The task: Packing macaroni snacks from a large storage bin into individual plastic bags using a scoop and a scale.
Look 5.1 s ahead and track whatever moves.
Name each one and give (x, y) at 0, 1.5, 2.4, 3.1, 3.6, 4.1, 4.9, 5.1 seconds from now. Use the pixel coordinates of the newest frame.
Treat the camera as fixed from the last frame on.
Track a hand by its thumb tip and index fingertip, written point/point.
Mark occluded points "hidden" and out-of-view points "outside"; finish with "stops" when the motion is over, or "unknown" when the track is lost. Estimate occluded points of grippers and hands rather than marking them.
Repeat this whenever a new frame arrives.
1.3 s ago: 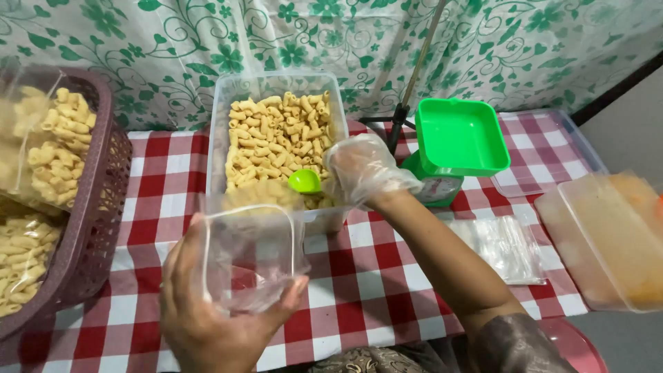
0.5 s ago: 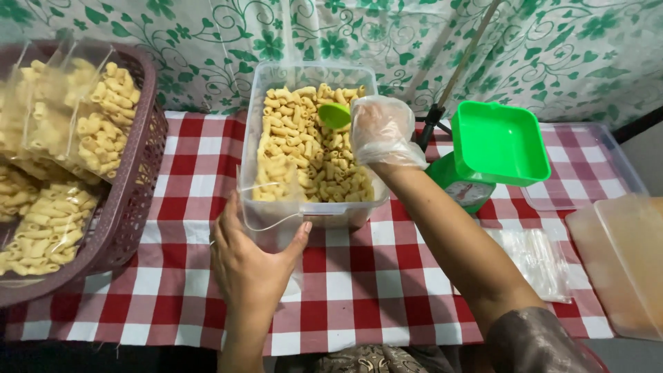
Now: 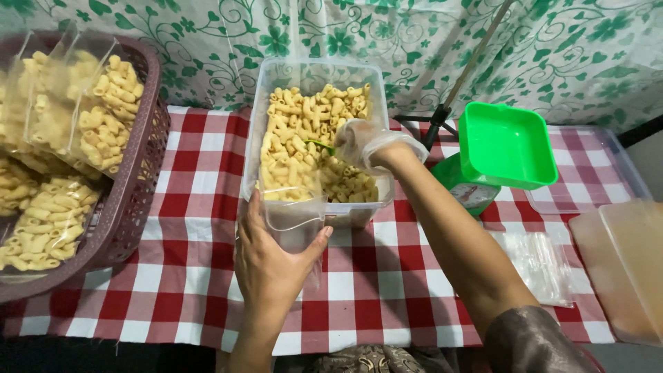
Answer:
lime green plastic scoop: (329, 149) (341, 113) (364, 120) (347, 144) (334, 141) (340, 113) (354, 107) (351, 109)
clear zip plastic bag: (293, 220) (291, 212) (292, 211) (292, 211) (282, 213) stops
left hand: (329, 232)/(251, 190) (320, 222)/(247, 187) (325, 220)/(244, 184) (325, 218)/(244, 179) (316, 217)/(237, 178) (311, 219)/(234, 178) (312, 220)/(232, 179) (317, 219)/(231, 179)
right hand: (357, 136)/(367, 150) (376, 90)/(365, 98) (399, 105)/(390, 131) (342, 120)/(361, 151) (337, 116)/(335, 144) (366, 79)/(364, 101) (393, 79)/(367, 94) (362, 87)/(362, 115)

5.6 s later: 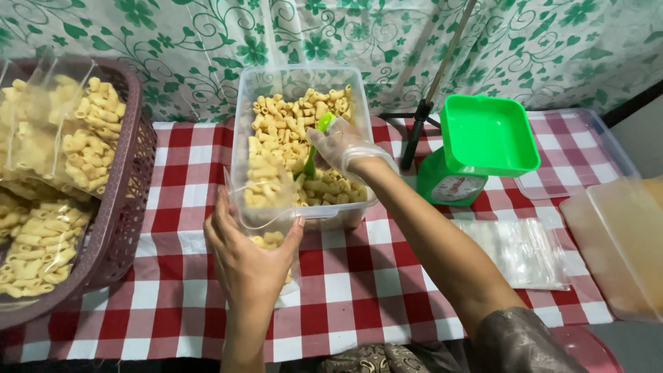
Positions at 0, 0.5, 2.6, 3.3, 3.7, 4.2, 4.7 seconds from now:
lime green plastic scoop: (313, 153) (314, 151) (328, 143) (321, 144) (321, 129) (326, 117) (338, 98)
right hand: (309, 128)/(319, 165) (319, 121)/(317, 143) (321, 131)/(344, 151) (327, 126)/(370, 87) (343, 94)/(334, 116) (364, 67)/(347, 96) (377, 90)/(349, 88)

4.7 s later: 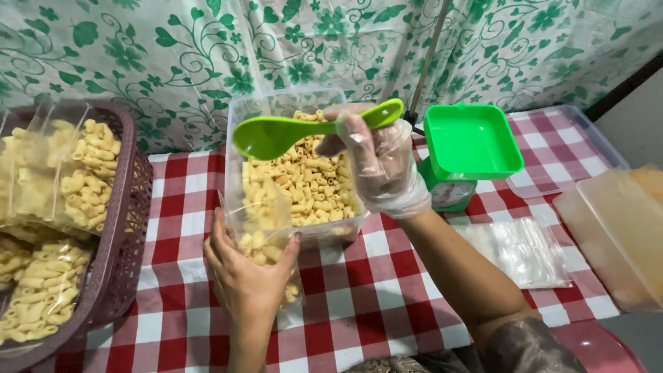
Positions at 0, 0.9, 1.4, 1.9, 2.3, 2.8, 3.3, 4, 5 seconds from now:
lime green plastic scoop: (311, 128) (311, 177) (306, 163) (310, 130) (290, 157) (323, 139) (307, 161) (304, 161) (309, 139)
clear zip plastic bag: (262, 236) (263, 237) (262, 241) (265, 237) (264, 235) (257, 240) (250, 241) (243, 248) (247, 258)
left hand: (295, 245)/(213, 213) (295, 240)/(214, 213) (297, 240)/(216, 213) (301, 239)/(217, 212) (301, 243)/(214, 216) (294, 241)/(208, 217) (286, 240)/(200, 218) (278, 246)/(192, 226) (283, 259)/(201, 236)
right hand: (345, 120)/(321, 118) (307, 149)/(315, 190) (322, 127)/(317, 155) (347, 86)/(334, 111) (328, 141)/(305, 143) (337, 146)/(330, 138) (302, 150)/(320, 176) (307, 139)/(342, 108) (340, 109)/(333, 124)

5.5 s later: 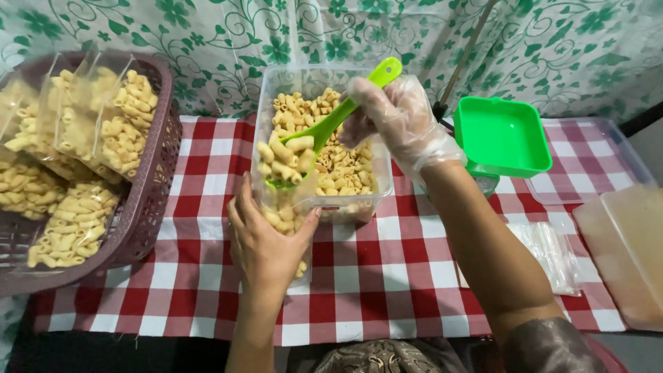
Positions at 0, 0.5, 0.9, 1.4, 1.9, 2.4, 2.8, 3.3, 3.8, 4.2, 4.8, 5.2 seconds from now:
lime green plastic scoop: (326, 126) (378, 81) (341, 120) (331, 139) (330, 135) (327, 138) (341, 103) (308, 118) (302, 139) (303, 148) (306, 187) (318, 146)
clear zip plastic bag: (284, 209) (285, 199) (287, 202) (288, 197) (275, 200) (271, 205) (277, 204) (279, 199) (278, 210) (278, 213) (280, 209) (281, 205)
left hand: (316, 216)/(242, 180) (318, 207)/(240, 177) (318, 210)/(243, 176) (320, 209)/(245, 175) (309, 207)/(232, 176) (304, 209)/(226, 182) (308, 212)/(235, 179) (314, 208)/(238, 178) (312, 204)/(236, 184) (311, 212)/(237, 187) (310, 211)/(251, 183) (311, 213)/(243, 185)
right hand: (351, 82)/(340, 116) (408, 72)/(381, 79) (330, 112)/(334, 125) (328, 129)/(343, 141) (328, 118)/(334, 150) (340, 107)/(340, 123) (373, 69)/(363, 91) (331, 108)/(319, 124) (325, 103)/(327, 143) (327, 122)/(327, 153) (344, 205)/(322, 200) (363, 163)/(352, 161)

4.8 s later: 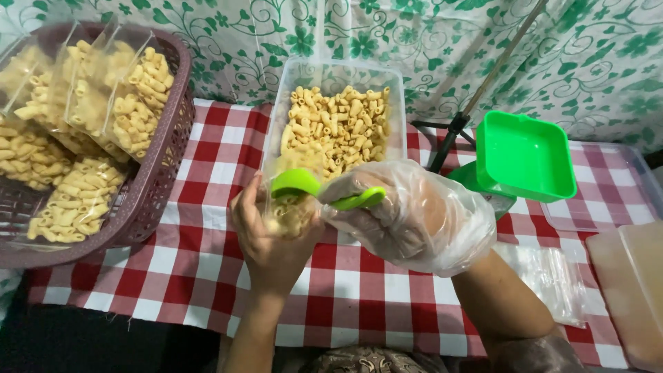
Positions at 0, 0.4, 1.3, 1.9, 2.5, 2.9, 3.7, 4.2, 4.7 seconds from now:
lime green plastic scoop: (321, 192) (354, 168) (374, 161) (390, 161) stops
clear zip plastic bag: (290, 210) (291, 206) (265, 196) (350, 133) (568, 109) (574, 117) (569, 127) (569, 126) (567, 121)
left hand: (321, 215)/(262, 180) (321, 218)/(254, 181) (301, 205)/(218, 166) (386, 158)/(302, 75) (598, 180)/(538, 27) (521, 162)/(487, 78) (500, 157)/(467, 82) (497, 155)/(462, 80) (493, 158)/(458, 83)
right hand: (355, 212)/(333, 204) (389, 178)/(378, 175) (381, 145)/(386, 163) (383, 191)/(403, 167) (508, 138)/(575, 85) (530, 134)/(593, 98) (549, 146)/(633, 108) (554, 144)/(646, 109) (554, 120)/(611, 94)

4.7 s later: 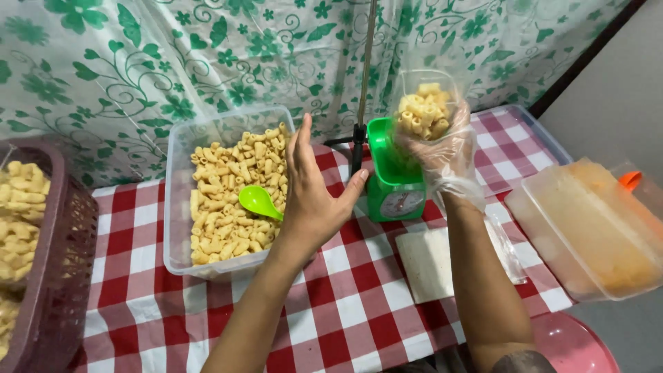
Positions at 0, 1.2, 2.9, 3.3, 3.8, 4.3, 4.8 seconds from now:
clear zip plastic bag: (425, 114) (320, 294) (326, 288) (320, 289) stops
left hand: (365, 171)/(307, 116) (339, 318)/(333, 259) (338, 281)/(332, 265) (334, 305)/(333, 271) (327, 291)/(327, 270) (323, 288)/(324, 273) (328, 290)/(328, 276)
right hand: (411, 118)/(451, 81) (341, 321)/(341, 292) (362, 247)/(365, 262) (356, 271)/(350, 273) (346, 278)/(341, 273) (335, 279)/(339, 266) (343, 277)/(343, 269)

